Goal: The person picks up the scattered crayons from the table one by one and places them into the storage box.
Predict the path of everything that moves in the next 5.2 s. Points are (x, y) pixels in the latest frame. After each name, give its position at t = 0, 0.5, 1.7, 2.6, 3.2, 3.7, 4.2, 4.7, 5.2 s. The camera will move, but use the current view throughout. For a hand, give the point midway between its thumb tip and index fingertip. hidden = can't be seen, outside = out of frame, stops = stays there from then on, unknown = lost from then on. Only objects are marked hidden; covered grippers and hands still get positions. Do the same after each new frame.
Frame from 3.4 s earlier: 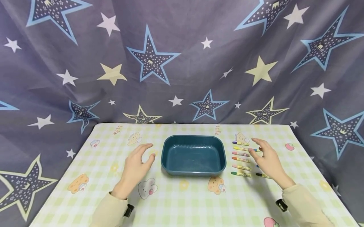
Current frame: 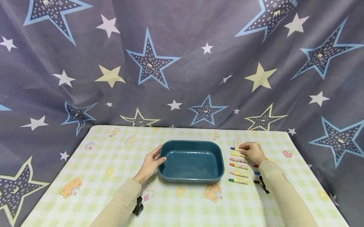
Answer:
dark blue crayon: (238, 149) (238, 148) (215, 140) (194, 152) (193, 157) stops
right hand: (234, 148) (235, 148) (211, 139) (190, 151) (189, 155) (188, 150) (190, 142) (218, 144) (234, 150)

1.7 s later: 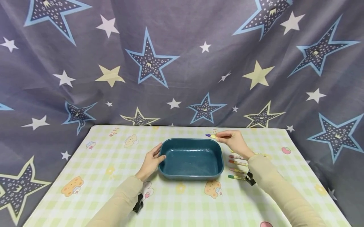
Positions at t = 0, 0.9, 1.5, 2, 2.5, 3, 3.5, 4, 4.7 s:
dark blue crayon: (214, 137) (194, 149) (192, 154) stops
right hand: (211, 136) (189, 149) (189, 153) (187, 148) (190, 140) (217, 142) (233, 148) (231, 151) (231, 148)

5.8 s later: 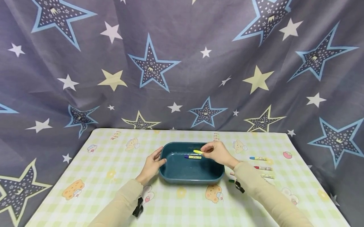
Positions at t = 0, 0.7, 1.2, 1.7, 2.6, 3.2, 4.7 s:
yellow crayon: (201, 153) (191, 162) stops
pink crayon: (238, 161) (238, 161) (238, 161) (238, 161) (238, 161) (238, 161) (237, 153)
right hand: (196, 152) (186, 162) (187, 159) (185, 156) (209, 141) (231, 151) (231, 153)

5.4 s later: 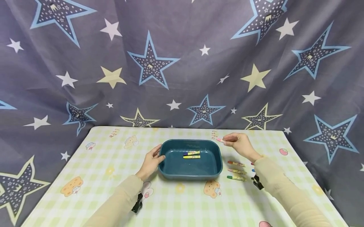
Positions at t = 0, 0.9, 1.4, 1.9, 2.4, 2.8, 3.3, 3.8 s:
pink crayon: (224, 141) (197, 148) (191, 154) (191, 157) stops
right hand: (218, 140) (193, 147) (186, 154) (186, 156) (185, 156) (186, 150) (197, 145) (220, 148)

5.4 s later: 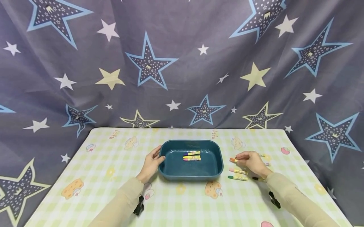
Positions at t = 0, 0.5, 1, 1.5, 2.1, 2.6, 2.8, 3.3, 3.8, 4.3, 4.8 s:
orange crayon: (237, 161) (234, 146) (206, 148) (191, 155) (190, 159) (191, 161) stops
right hand: (231, 159) (227, 144) (200, 146) (185, 154) (185, 158) (184, 157) (184, 157) (186, 148) (203, 139) (226, 151) (230, 164)

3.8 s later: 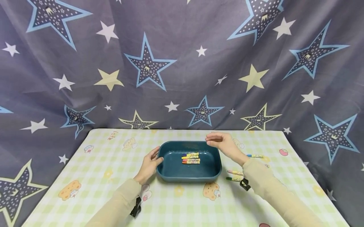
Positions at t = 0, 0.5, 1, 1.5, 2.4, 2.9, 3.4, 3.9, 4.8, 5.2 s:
peach crayon: (235, 172) (235, 172) (235, 172) (236, 170) (234, 168) (237, 152) (208, 148) (193, 154) (190, 161) (190, 163)
right hand: (201, 140) (224, 152) (229, 165) (229, 169) (228, 165) (229, 150) (204, 147) (188, 153) (186, 160) (186, 162)

